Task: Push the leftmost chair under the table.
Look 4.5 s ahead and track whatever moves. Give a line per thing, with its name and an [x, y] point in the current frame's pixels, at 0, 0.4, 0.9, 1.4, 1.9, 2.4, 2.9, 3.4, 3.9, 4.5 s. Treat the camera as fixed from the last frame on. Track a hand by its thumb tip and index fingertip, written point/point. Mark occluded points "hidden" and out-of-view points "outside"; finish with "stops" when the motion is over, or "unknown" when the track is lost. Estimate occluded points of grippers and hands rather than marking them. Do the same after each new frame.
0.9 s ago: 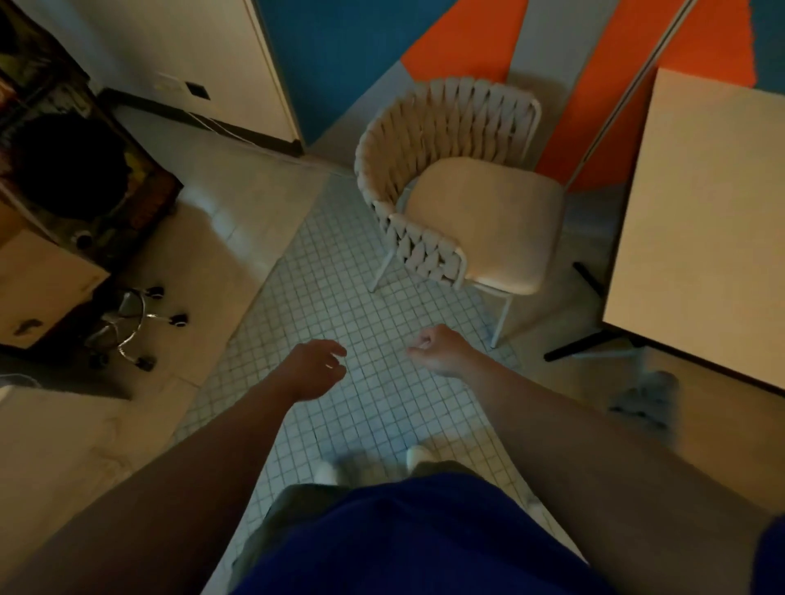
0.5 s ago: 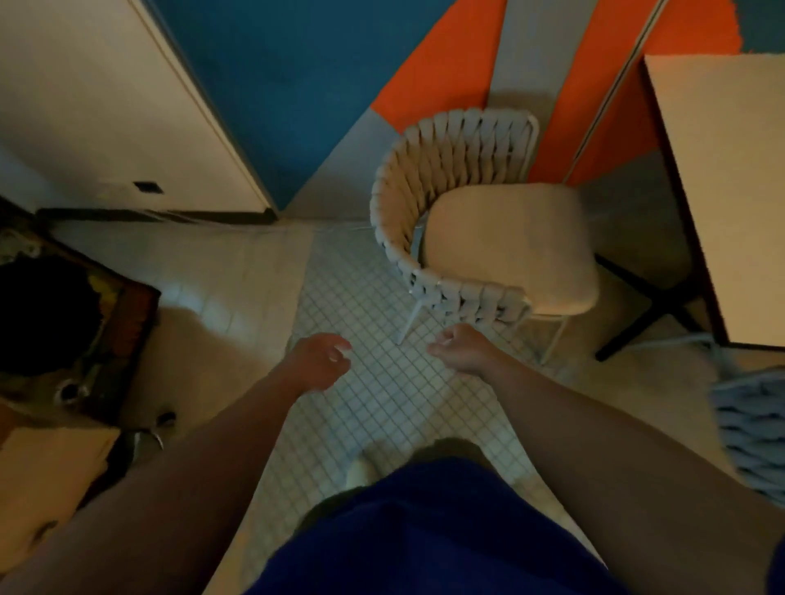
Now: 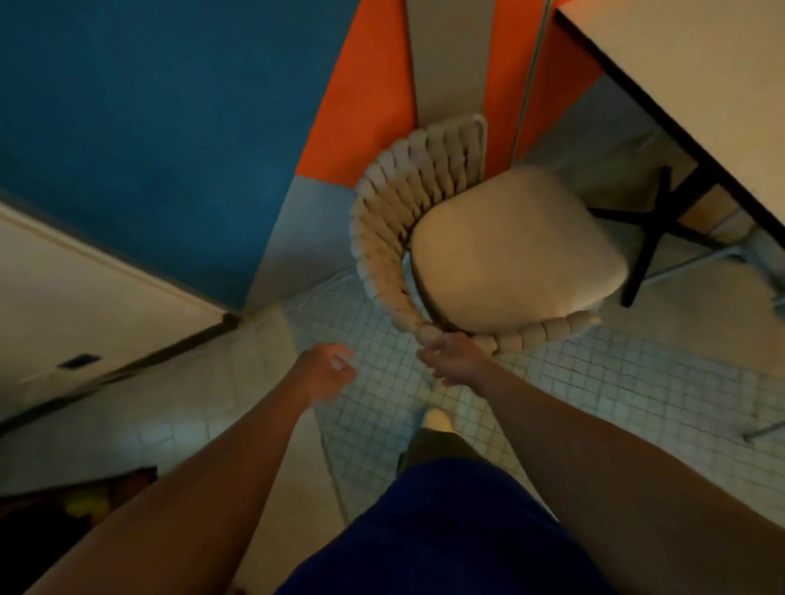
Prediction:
beige woven-back chair: [478, 245] [478, 245] [478, 245] [464, 262] [512, 249] [537, 233] [534, 233] [531, 239] [544, 241] [546, 233]
left hand: [351, 368]/[351, 356] [353, 275]/[354, 275] [361, 239]/[355, 247] [369, 240]/[378, 234] [425, 227]/[430, 224] [451, 207]/[456, 206] [459, 177]/[456, 183] [446, 195]/[446, 195] [460, 192]/[458, 193] [460, 198]/[459, 181]
right hand: [414, 349]/[424, 357] [396, 300]/[407, 314] [372, 276]/[369, 288] [390, 285]/[396, 296] [454, 269]/[454, 280] [483, 251]/[482, 262] [512, 262]/[504, 273] [504, 278]/[506, 292] [518, 280]/[522, 295] [500, 258]/[504, 282]

